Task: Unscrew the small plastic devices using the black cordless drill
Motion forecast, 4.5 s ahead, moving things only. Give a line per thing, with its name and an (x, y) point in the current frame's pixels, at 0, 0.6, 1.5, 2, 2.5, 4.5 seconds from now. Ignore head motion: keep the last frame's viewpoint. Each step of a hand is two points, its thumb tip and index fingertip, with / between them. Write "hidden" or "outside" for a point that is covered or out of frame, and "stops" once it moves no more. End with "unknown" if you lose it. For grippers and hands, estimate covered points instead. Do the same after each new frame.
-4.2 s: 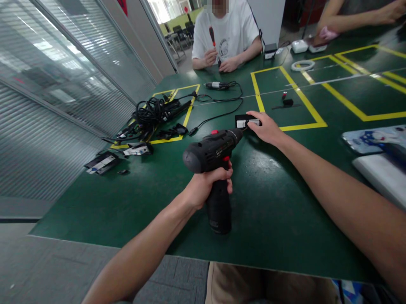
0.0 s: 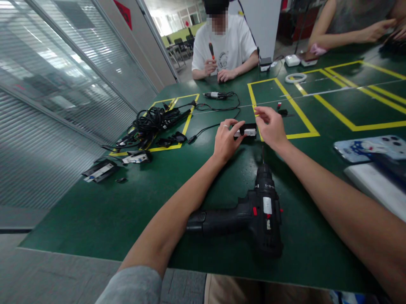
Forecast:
small black plastic housing: (245, 131) (245, 130) (195, 138) (156, 167) (92, 214) (92, 214)
white plastic insert: (247, 133) (247, 132) (257, 117) (250, 124) (222, 134) hidden
left hand: (243, 134)/(244, 121) (245, 138)/(246, 128) (196, 136)/(190, 134) unknown
right hand: (256, 119)/(251, 108) (257, 127)/(249, 121) (264, 120)/(262, 121) (257, 124)/(256, 127) (230, 134)/(229, 133) (247, 128)/(239, 129)

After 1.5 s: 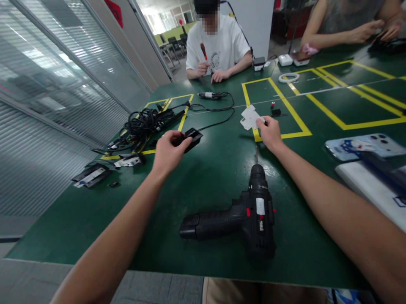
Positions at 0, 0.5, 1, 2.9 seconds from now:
small black plastic housing: (188, 140) (148, 171) (80, 224) (80, 224)
white plastic insert: (251, 117) (244, 124) (216, 135) hidden
right hand: (257, 120)/(256, 121) (251, 125)/(250, 127) (224, 135)/(222, 134) (240, 128)/(233, 130)

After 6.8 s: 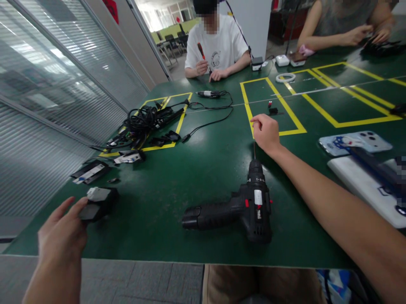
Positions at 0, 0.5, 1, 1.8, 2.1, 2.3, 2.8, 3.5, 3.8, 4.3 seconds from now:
black cordless drill: (242, 207) (242, 207) (242, 207) (242, 207) (243, 206) (243, 201) (282, 148) (282, 161) (279, 164) (280, 165)
small black plastic housing: hidden (132, 187) (209, 144) (229, 136) stops
white plastic insert: hidden (139, 182) (213, 144) (228, 136) stops

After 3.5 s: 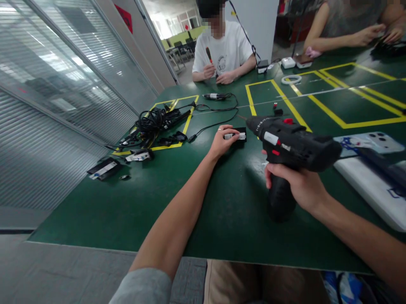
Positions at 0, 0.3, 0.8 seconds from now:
right hand: (268, 164)/(271, 178) (265, 169)/(268, 181) (266, 172)/(264, 177)

